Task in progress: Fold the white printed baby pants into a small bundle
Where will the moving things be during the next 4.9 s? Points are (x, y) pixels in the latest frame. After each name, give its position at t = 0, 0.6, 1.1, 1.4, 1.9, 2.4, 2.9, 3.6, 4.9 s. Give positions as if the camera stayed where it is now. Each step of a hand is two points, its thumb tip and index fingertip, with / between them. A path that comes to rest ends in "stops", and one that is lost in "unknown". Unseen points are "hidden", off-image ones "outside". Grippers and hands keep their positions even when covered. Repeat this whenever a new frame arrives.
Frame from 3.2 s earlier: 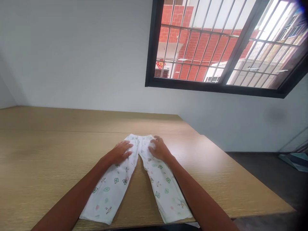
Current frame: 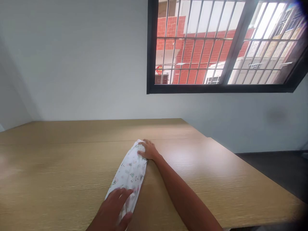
white printed baby pants: (129, 176) (147, 182) (146, 185) (148, 185) (146, 181) (140, 180) (137, 159) (139, 159) (137, 162)
right hand: (139, 152)/(138, 144) (151, 151)/(150, 151) (150, 162)/(148, 152) (152, 158)/(148, 152) (151, 157)/(147, 151) (154, 158)/(147, 155) (157, 154)/(160, 147) (164, 158)/(165, 155) (144, 162)/(143, 159)

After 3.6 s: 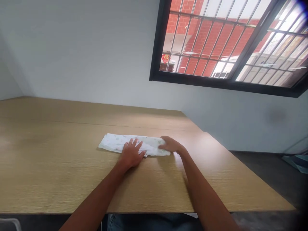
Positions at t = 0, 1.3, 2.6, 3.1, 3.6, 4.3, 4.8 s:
white printed baby pants: (135, 145) (132, 147) (141, 148) (139, 148) (142, 148) (145, 148) (146, 147)
left hand: (143, 150)/(142, 142) (128, 134)/(125, 132) (135, 141)/(136, 138) (142, 148)/(141, 140) (138, 146)/(135, 139) stops
right hand: (159, 146)/(160, 144) (139, 148)/(139, 145) (146, 143)/(147, 142) (143, 145)/(144, 139) (144, 142)/(147, 135) (152, 143)/(157, 140) (153, 144)/(155, 138)

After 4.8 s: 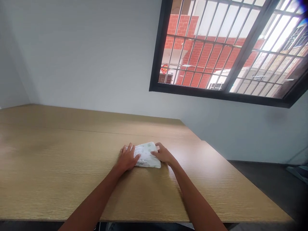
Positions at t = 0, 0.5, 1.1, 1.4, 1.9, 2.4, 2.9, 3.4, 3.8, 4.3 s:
white printed baby pants: (145, 155) (147, 158) (143, 156) (142, 157) (137, 156) (140, 158) stops
left hand: (138, 154)/(134, 146) (143, 159)/(143, 150) (143, 159)/(142, 147) (138, 153)/(139, 153) (135, 149)/(134, 145) (136, 150)/(139, 149) (138, 151)/(137, 146) stops
right hand: (152, 152)/(154, 146) (147, 148)/(146, 141) (143, 146)/(141, 148) (143, 148)/(144, 151) (136, 159)/(136, 148) (133, 168)/(134, 148) (139, 153)/(143, 144) (138, 160)/(139, 148) (142, 157)/(140, 148) (141, 169)/(140, 150)

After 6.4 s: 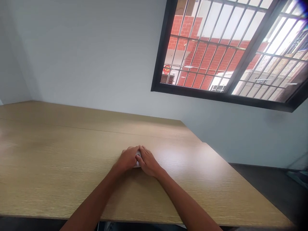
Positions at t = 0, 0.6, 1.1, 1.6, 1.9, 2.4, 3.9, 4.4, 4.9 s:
white printed baby pants: (138, 158) (139, 155) (140, 155) (139, 158) (139, 165) (140, 178) hidden (124, 164) (132, 168)
left hand: (136, 156)/(141, 153) (138, 151)/(134, 143) (138, 153)/(134, 144) (138, 154)/(138, 151) (137, 160)/(140, 154) (135, 174)/(141, 164) unknown
right hand: (137, 156)/(137, 147) (141, 152)/(144, 146) (144, 151)/(146, 149) (145, 157)/(142, 151) (141, 167)/(142, 155) (145, 165)/(151, 166) unknown

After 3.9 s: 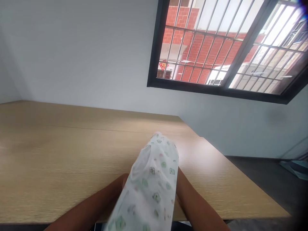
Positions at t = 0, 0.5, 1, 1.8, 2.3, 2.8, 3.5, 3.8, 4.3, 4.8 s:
white printed baby pants: hidden (121, 161) (129, 165) (135, 156) (130, 163) (133, 163) (131, 161) (133, 160) (137, 157) (137, 153)

